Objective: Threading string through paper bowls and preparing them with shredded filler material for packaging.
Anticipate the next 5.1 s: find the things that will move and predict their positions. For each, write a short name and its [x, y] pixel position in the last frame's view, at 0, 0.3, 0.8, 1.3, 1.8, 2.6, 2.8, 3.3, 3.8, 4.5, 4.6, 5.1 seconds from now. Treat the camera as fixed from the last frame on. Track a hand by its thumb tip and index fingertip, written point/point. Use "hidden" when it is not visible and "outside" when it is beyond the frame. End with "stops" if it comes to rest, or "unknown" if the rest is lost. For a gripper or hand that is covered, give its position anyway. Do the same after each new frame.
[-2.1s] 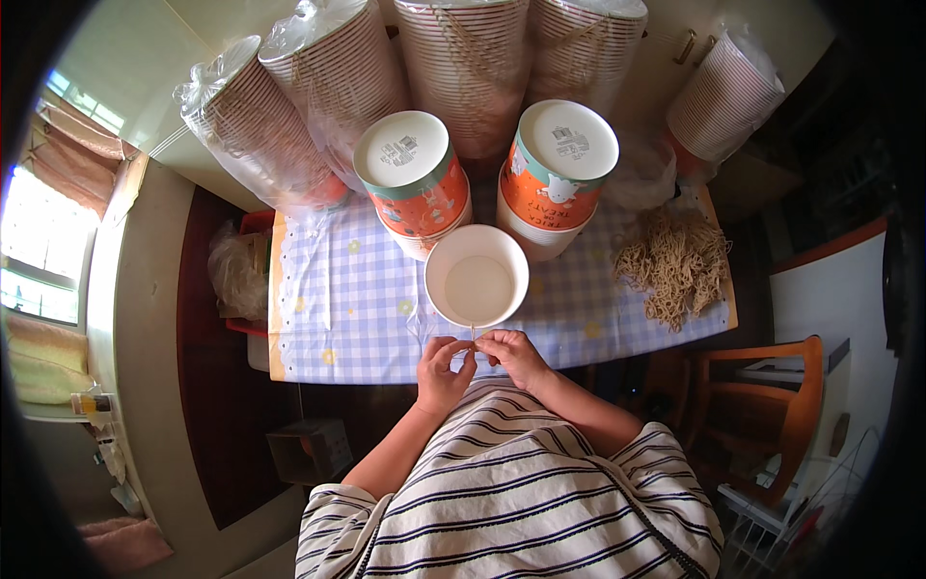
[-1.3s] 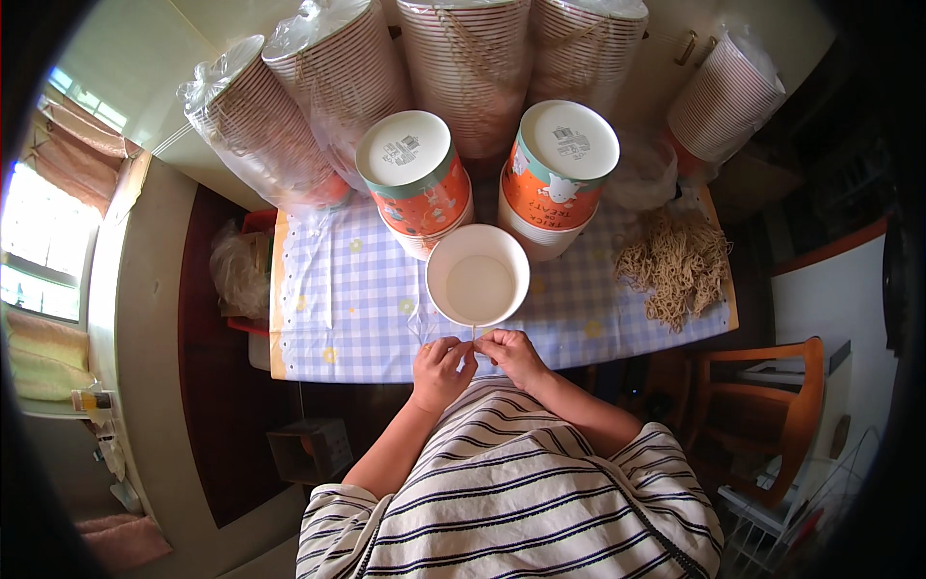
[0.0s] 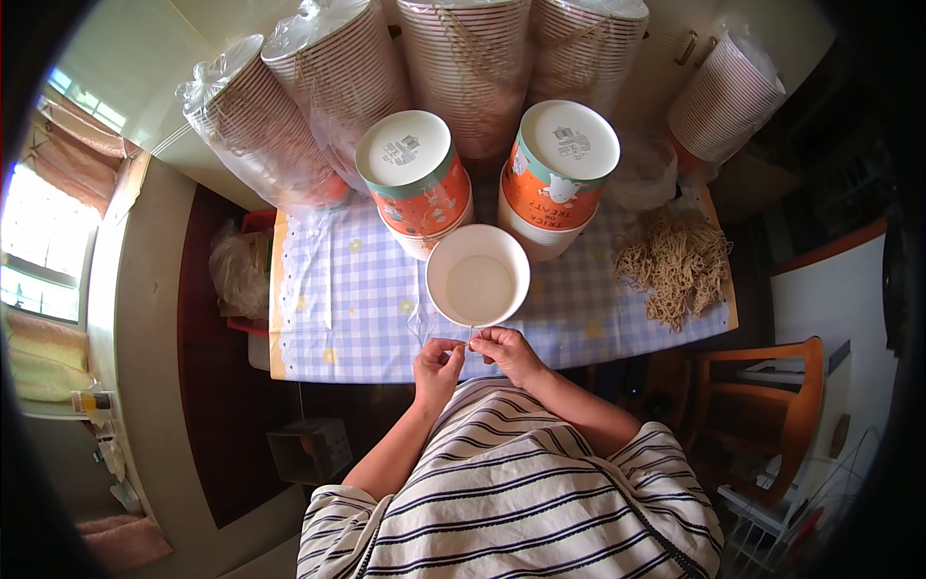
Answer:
orange paper bucket with white interior: [477, 276] [477, 276] [477, 276] [477, 276] [477, 276] [477, 276] [477, 276] [477, 276] [477, 276] [477, 276] [478, 276] [485, 298]
piece of beige string: [472, 337] [471, 336] [471, 337] [472, 336] [469, 338] [472, 336] [472, 336] [473, 337] [478, 334] [477, 335] [477, 334] [493, 329]
left hand: [461, 347]/[460, 347] [467, 346]/[464, 336] [462, 345]/[463, 343] [466, 343]/[465, 344] [455, 343]/[462, 346] [462, 349]/[467, 351] [463, 350]/[469, 351] [466, 360]/[470, 364] [473, 373]/[474, 377] [456, 348]/[455, 331] [462, 337]/[465, 322] [486, 334]/[484, 325]
right hand: [474, 340]/[469, 343] [473, 343]/[469, 344] [475, 343]/[473, 341] [474, 343]/[476, 341] [476, 342]/[477, 340] [477, 339]/[480, 336] [477, 337]/[479, 334] [472, 355]/[467, 352] [474, 343]/[470, 343] [481, 332]/[477, 332] [483, 333]/[477, 333] [504, 330]/[501, 329]

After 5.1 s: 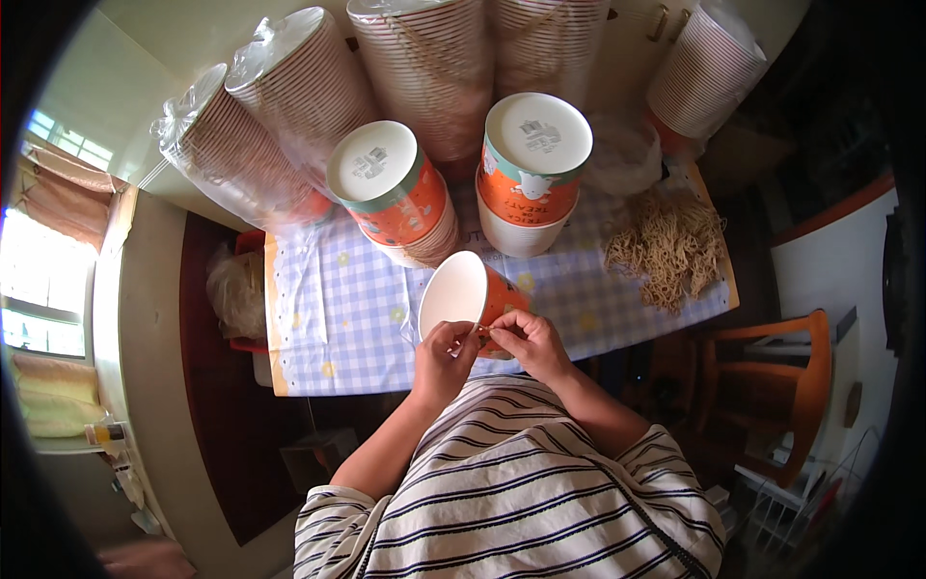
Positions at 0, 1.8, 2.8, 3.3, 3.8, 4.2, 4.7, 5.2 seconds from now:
orange paper bucket with white interior: [472, 301] [484, 345] [484, 342] [485, 342] [484, 339] [484, 337] [460, 316] [469, 289]
piece of beige string: [482, 331] [466, 365] [466, 363] [467, 362] [468, 353] [469, 345] [510, 286] [506, 337]
left hand: [475, 337]/[472, 329] [451, 362]/[451, 347] [458, 360]/[447, 337] [455, 360]/[444, 336] unknown
right hand: [492, 332]/[490, 331] [477, 360]/[481, 359] stops

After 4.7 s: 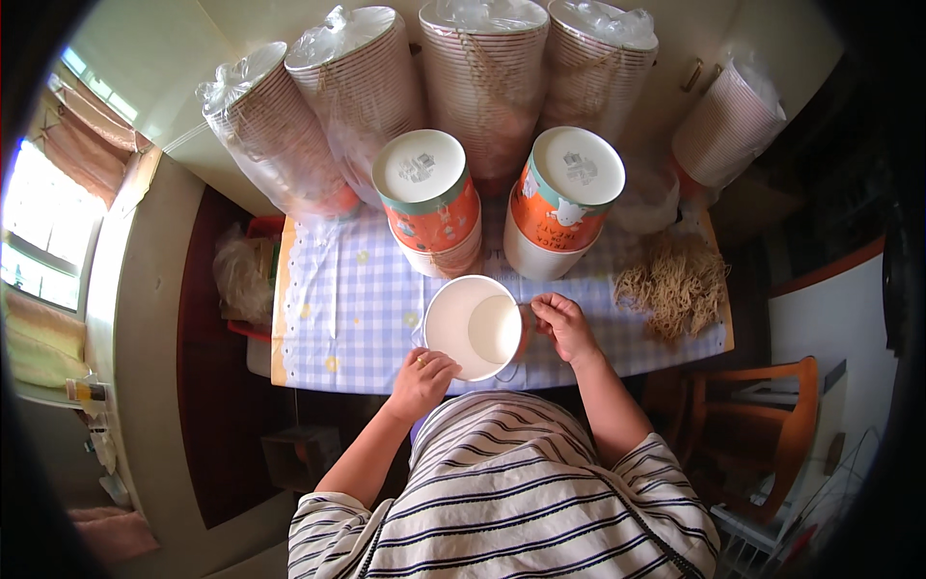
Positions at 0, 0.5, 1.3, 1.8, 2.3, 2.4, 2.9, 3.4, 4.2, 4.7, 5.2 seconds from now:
orange paper bucket with white interior: [476, 327] [489, 302] stops
piece of beige string: [527, 304] [520, 351] [552, 315] [546, 328] [561, 316] [558, 317] [554, 322] [541, 345] [520, 358] [523, 347] [526, 351]
left hand: [448, 376]/[459, 365] [498, 352]/[504, 336] [491, 389]/[500, 390] [519, 390]/[523, 361] [487, 391]/[490, 394] [491, 388]/[494, 386] [512, 391]/[514, 388] [495, 391]/[500, 400] [484, 375]/[497, 390] [491, 382]/[497, 387] [489, 393]/[490, 394]
right hand: [534, 306]/[531, 307] [516, 374]/[509, 384] [566, 318]/[552, 325] [555, 332]/[543, 342] [573, 320]/[563, 327] [569, 323]/[559, 332] [564, 324]/[554, 331] [551, 338]/[559, 324] [506, 381]/[505, 376] [506, 381]/[505, 377] [501, 392]/[502, 385]

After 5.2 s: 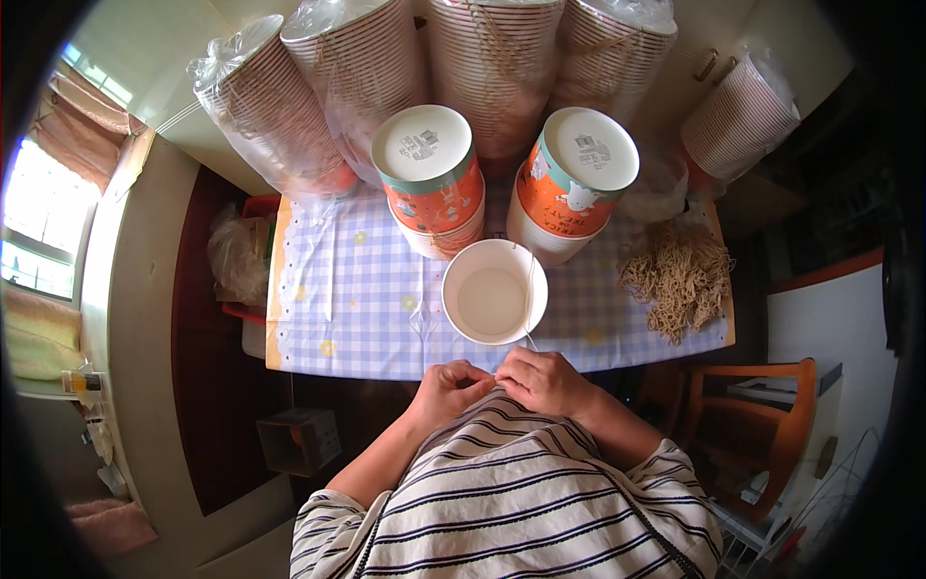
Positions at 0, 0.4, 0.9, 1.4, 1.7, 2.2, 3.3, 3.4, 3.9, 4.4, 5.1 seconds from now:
orange paper bucket with white interior: [493, 292] [493, 292] [494, 294] [500, 325] [496, 328] stops
piece of beige string: [530, 340] [530, 339] [532, 292] hidden hidden hidden hidden hidden hidden hidden hidden
left hand: [491, 383]/[491, 384] [487, 381]/[489, 376] [459, 320]/[445, 324] [448, 333]/[451, 326] [452, 346]/[453, 335] [441, 330]/[440, 335] [443, 338]/[443, 335] [443, 336]/[445, 334] [444, 330]/[448, 328] [441, 325]/[441, 330] [445, 327]/[445, 320]
right hand: [503, 383]/[504, 376] [503, 378]/[505, 371] [537, 314]/[541, 311] [534, 322]/[540, 321] [532, 329]/[537, 328] [507, 360]/[514, 357] [513, 356]/[520, 355] [513, 355]/[519, 355] [512, 356]/[520, 355] stops

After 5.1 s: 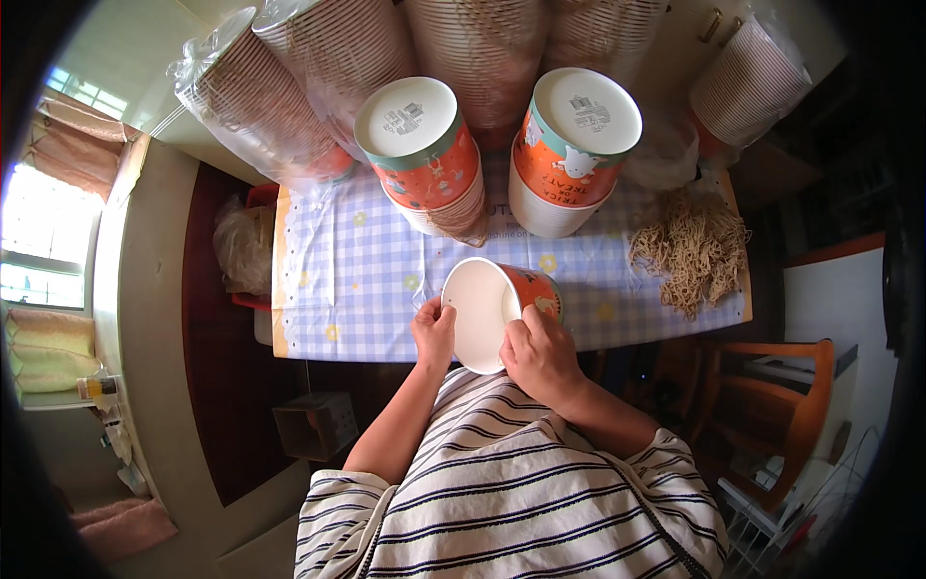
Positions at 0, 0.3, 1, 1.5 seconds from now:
left hand: [449, 306]/[449, 298] [450, 313]/[448, 297] [447, 328]/[453, 320] [450, 326]/[452, 319]
right hand: [510, 340]/[518, 339] [534, 315]/[542, 316] [471, 317]/[474, 315] [468, 316]/[471, 314]

